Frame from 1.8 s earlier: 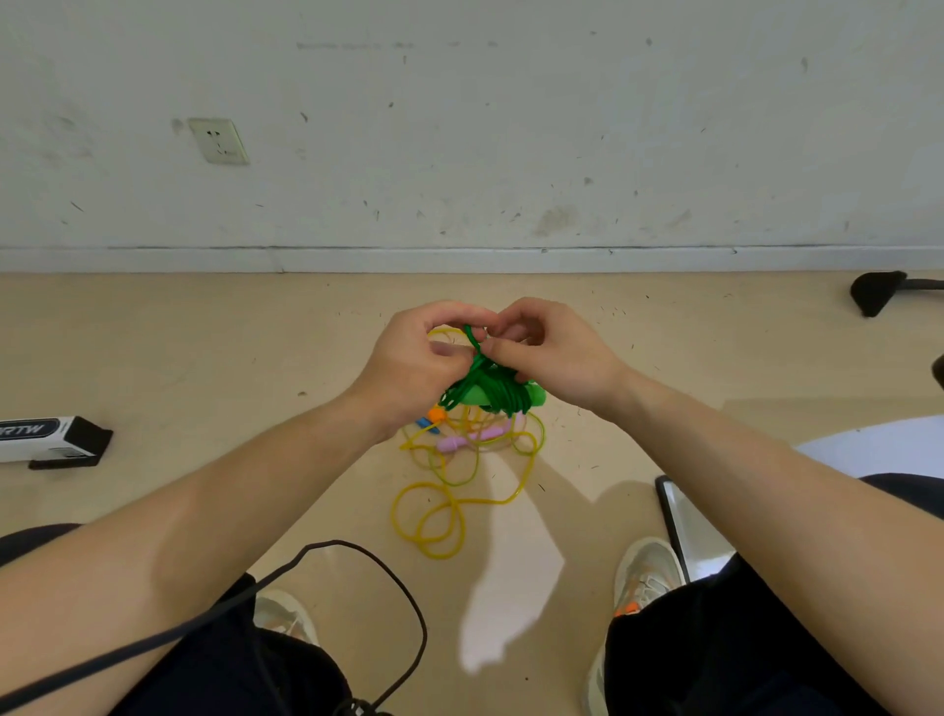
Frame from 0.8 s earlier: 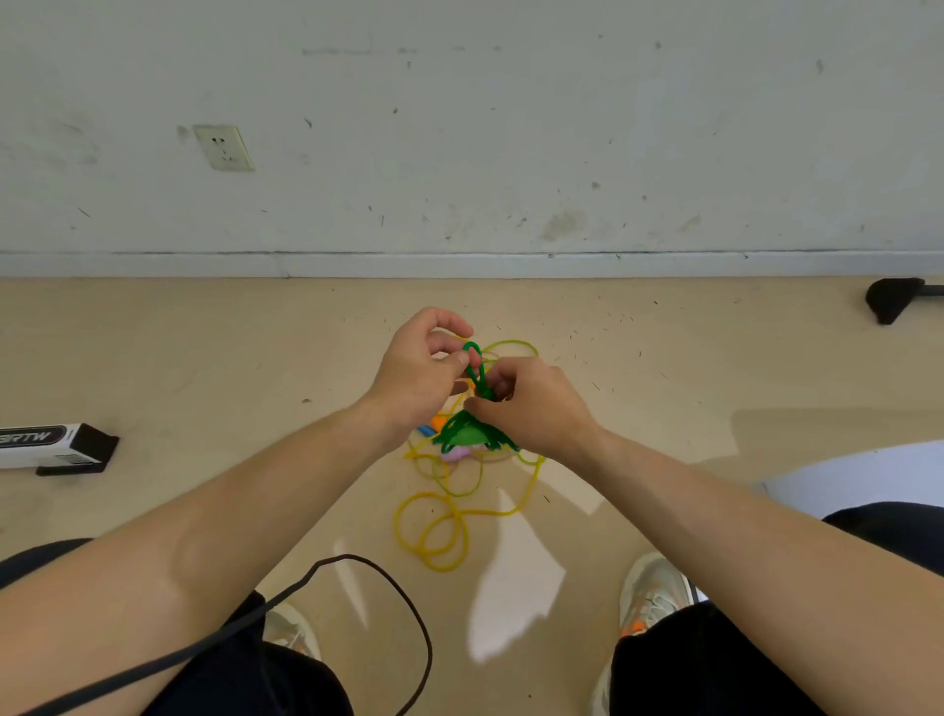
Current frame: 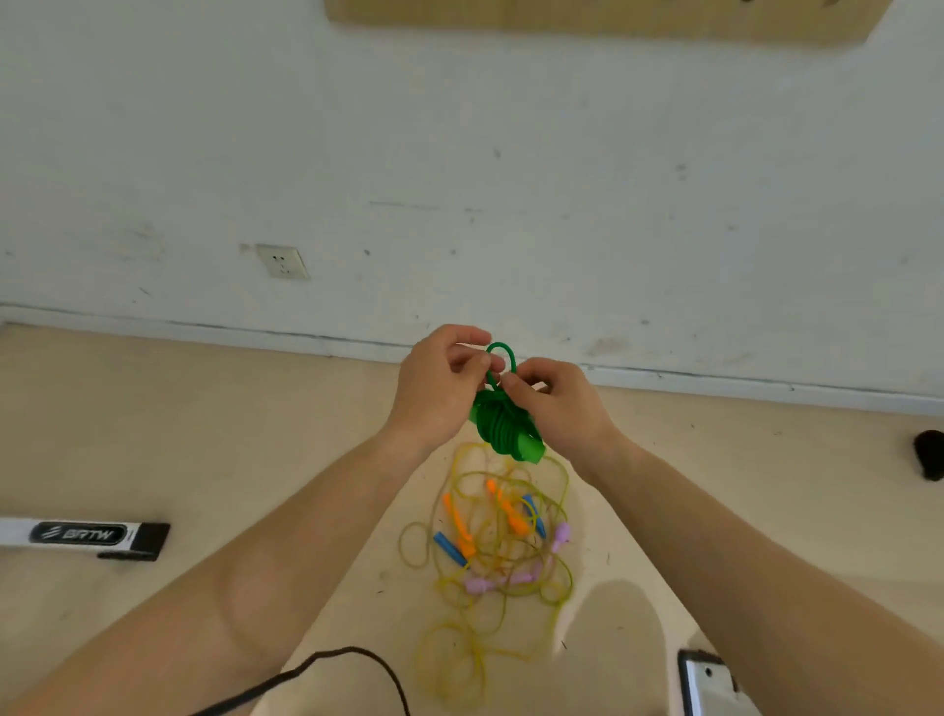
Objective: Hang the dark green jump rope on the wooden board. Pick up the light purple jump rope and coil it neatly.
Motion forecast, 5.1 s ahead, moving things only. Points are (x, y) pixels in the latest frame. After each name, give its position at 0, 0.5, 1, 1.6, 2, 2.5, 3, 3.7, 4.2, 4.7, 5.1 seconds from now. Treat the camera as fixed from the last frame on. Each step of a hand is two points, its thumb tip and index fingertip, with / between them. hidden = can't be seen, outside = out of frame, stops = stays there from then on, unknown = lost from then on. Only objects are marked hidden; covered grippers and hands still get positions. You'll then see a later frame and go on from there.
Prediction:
dark green jump rope: (506, 422) outside hidden hidden hidden hidden hidden hidden hidden hidden hidden

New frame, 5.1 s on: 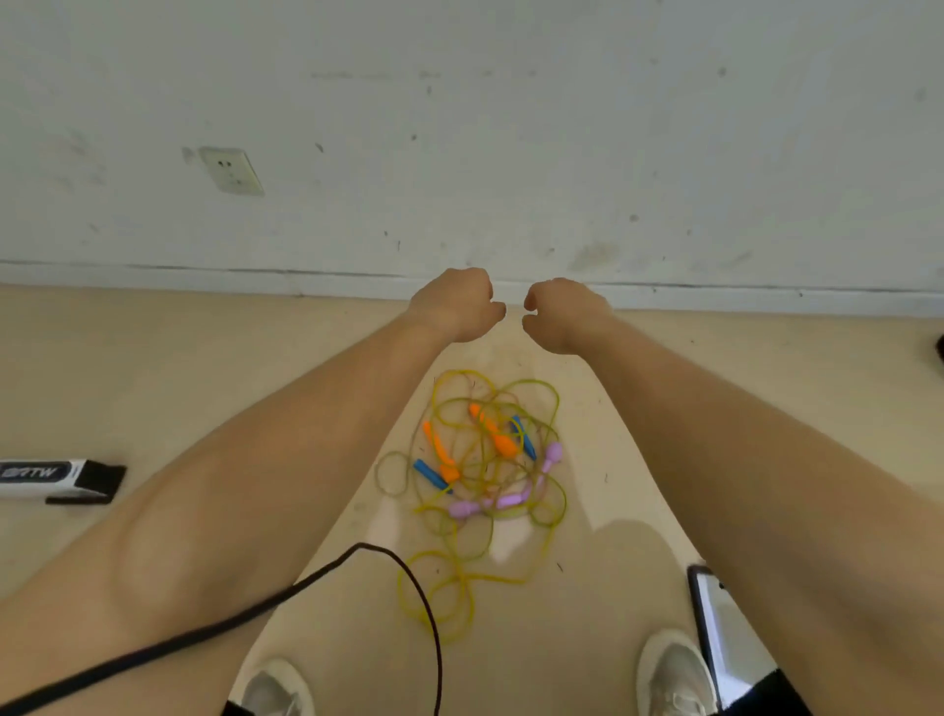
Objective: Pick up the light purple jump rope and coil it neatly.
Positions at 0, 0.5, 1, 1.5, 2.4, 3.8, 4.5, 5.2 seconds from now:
jump rope with light purple handles and lime cord: (506, 499) (506, 499) (506, 499) (489, 498) (393, 380) (393, 404) (440, 448) (434, 411)
left hand: (497, 308)/(483, 309) (473, 454)/(465, 450) (473, 509)/(468, 493) (477, 525)/(461, 521) (426, 393)/(424, 391) (395, 403)/(392, 416) (481, 432)/(473, 484) (440, 370)/(446, 421)
right hand: (535, 316)/(532, 305) (511, 469)/(509, 469) (496, 513)/(496, 501) (540, 483)/(547, 469) (524, 434)/(512, 450) (506, 444)/(501, 449) (605, 399)/(573, 414) (477, 582)/(509, 489)

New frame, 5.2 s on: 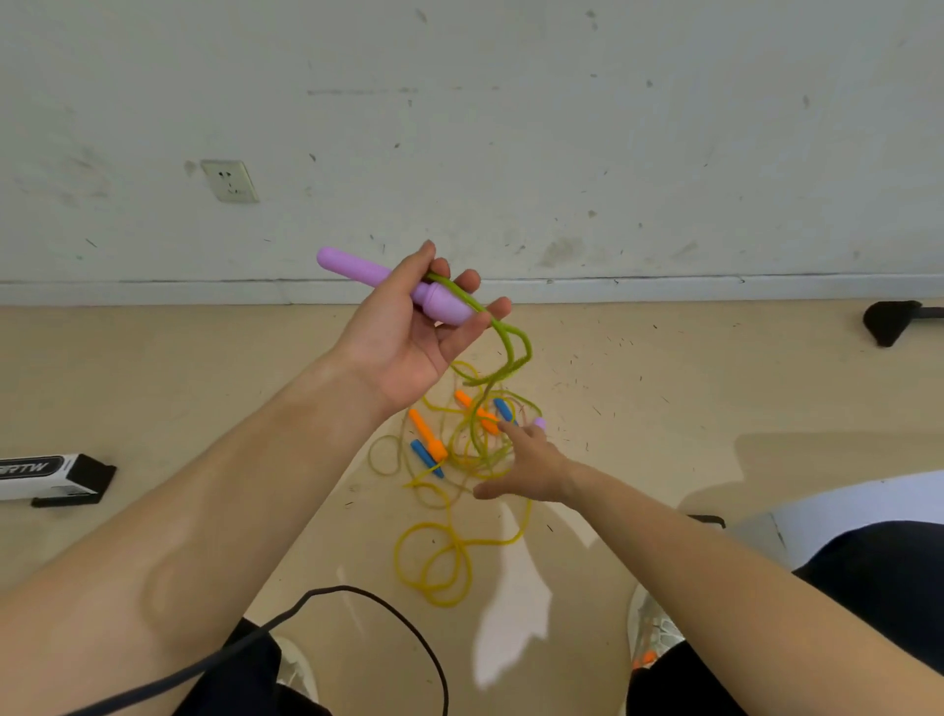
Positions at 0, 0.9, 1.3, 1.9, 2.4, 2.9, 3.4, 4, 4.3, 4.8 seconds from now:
jump rope with light purple handles and lime cord: (432, 298) (405, 360) (457, 431) (435, 315) (328, 286) (435, 398) (438, 386) (393, 307) (354, 300) (395, 387)
left hand: (437, 245)/(445, 275) (436, 364)/(441, 377) (493, 404)/(499, 435) (443, 268)/(456, 282) (331, 246)/(348, 255) (467, 378)/(475, 396) (472, 344)/(474, 368) (389, 249)/(408, 273) (341, 248)/(362, 270) (430, 370)/(415, 398)
right hand: (472, 495)/(497, 425) (489, 348)/(469, 360) (568, 292)/(552, 290) (503, 483)/(476, 434) (537, 499)/(536, 508) (516, 327)/(507, 326) (602, 303)/(575, 329) (477, 494)/(466, 495) (504, 500)/(507, 514) (521, 351)/(507, 373)

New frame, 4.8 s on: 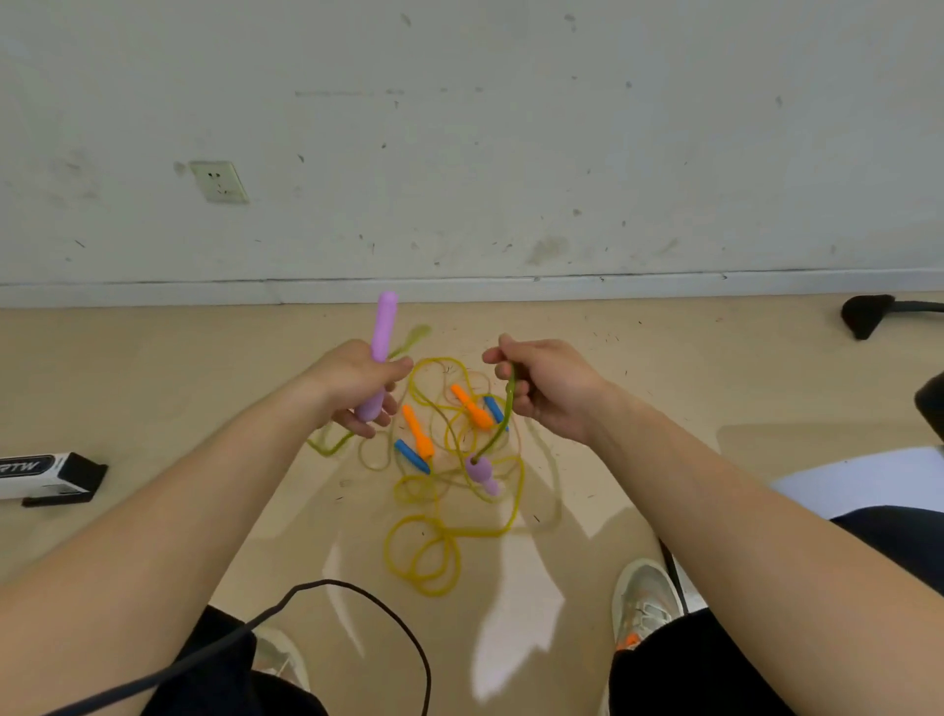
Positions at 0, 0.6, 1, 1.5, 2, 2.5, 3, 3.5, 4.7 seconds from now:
jump rope with light purple handles and lime cord: (379, 376) (468, 418) (435, 375) (441, 344) (449, 359) (446, 366) (472, 366) (478, 404) (473, 444)
left hand: (413, 361)/(399, 388) (492, 384)/(502, 411) (440, 331)/(460, 354) (438, 301)/(469, 354) (442, 314)/(472, 355) (423, 302)/(469, 338) (422, 313)/(397, 370) (482, 441)/(488, 378) (462, 418)/(488, 390)
right hand: (500, 341)/(487, 362) (553, 251)/(530, 268) (498, 382)/(457, 352) (454, 304)/(439, 314) (459, 317)/(464, 369) (424, 364)/(441, 378) (455, 406)/(470, 391) (452, 441)/(462, 429) (471, 405)/(482, 372)

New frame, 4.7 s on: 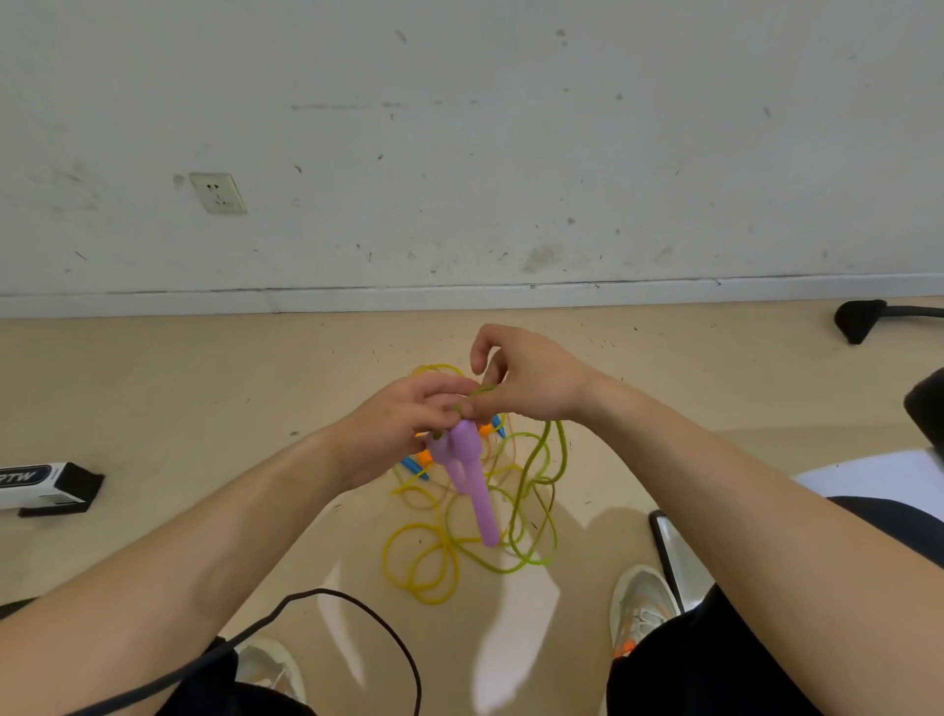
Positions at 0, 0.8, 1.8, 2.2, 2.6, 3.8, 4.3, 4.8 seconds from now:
jump rope with light purple handles and lime cord: (466, 450) (475, 481) (449, 428) (441, 417) (441, 406) (445, 382) (423, 381) (441, 421)
left hand: (456, 425)/(482, 397) (484, 455)/(503, 437) (439, 384)/(449, 375) (440, 377)/(445, 365) (432, 363)/(440, 352) (436, 352)/(403, 334) (412, 354)/(407, 321) (446, 390)/(443, 354)
right hand: (464, 412)/(475, 378) (482, 392)/(488, 392) (474, 368)/(484, 404) (466, 380)/(478, 410) (450, 382)/(454, 421) (433, 431)/(417, 361) (463, 421)/(491, 443) (478, 393)/(466, 406)

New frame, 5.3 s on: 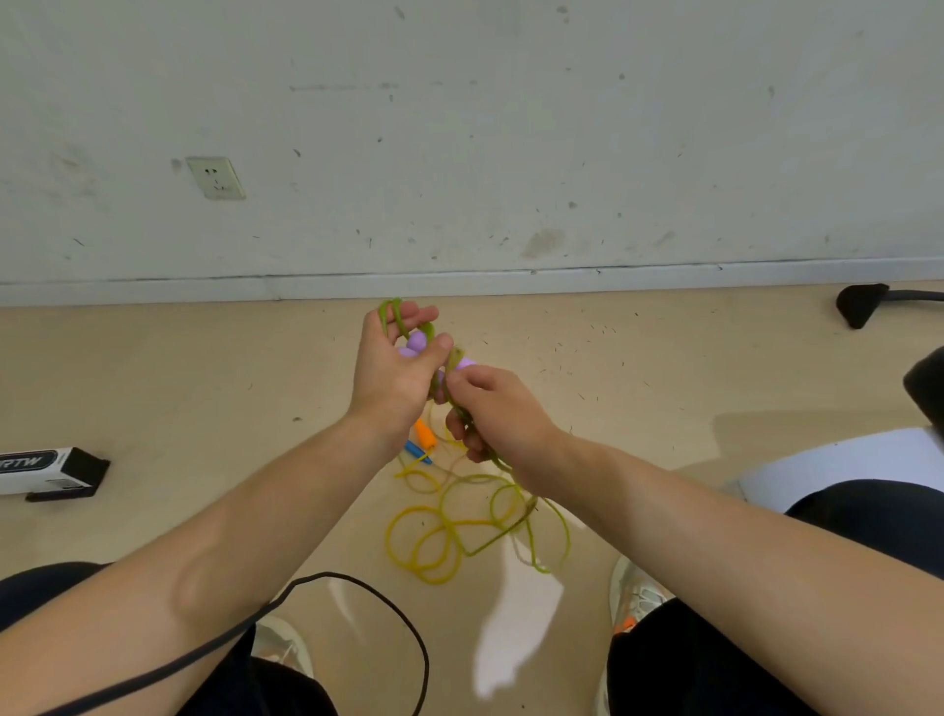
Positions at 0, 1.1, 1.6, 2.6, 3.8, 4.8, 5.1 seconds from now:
jump rope with light purple handles and lime cord: (435, 359) (438, 387) (430, 401) (421, 353) (439, 391) (426, 351) (437, 363)
left hand: (445, 337)/(418, 312) (431, 357)/(429, 320) (432, 375)/(429, 331) (435, 341)/(394, 300) (442, 368)/(436, 334) (448, 339)/(394, 307) (440, 326)/(391, 315)
right hand: (451, 376)/(439, 402) (494, 417)/(498, 427) (474, 402)/(512, 423) (453, 387)/(426, 377) (481, 422)/(491, 430) (450, 366)/(445, 386) (447, 374)/(444, 395)

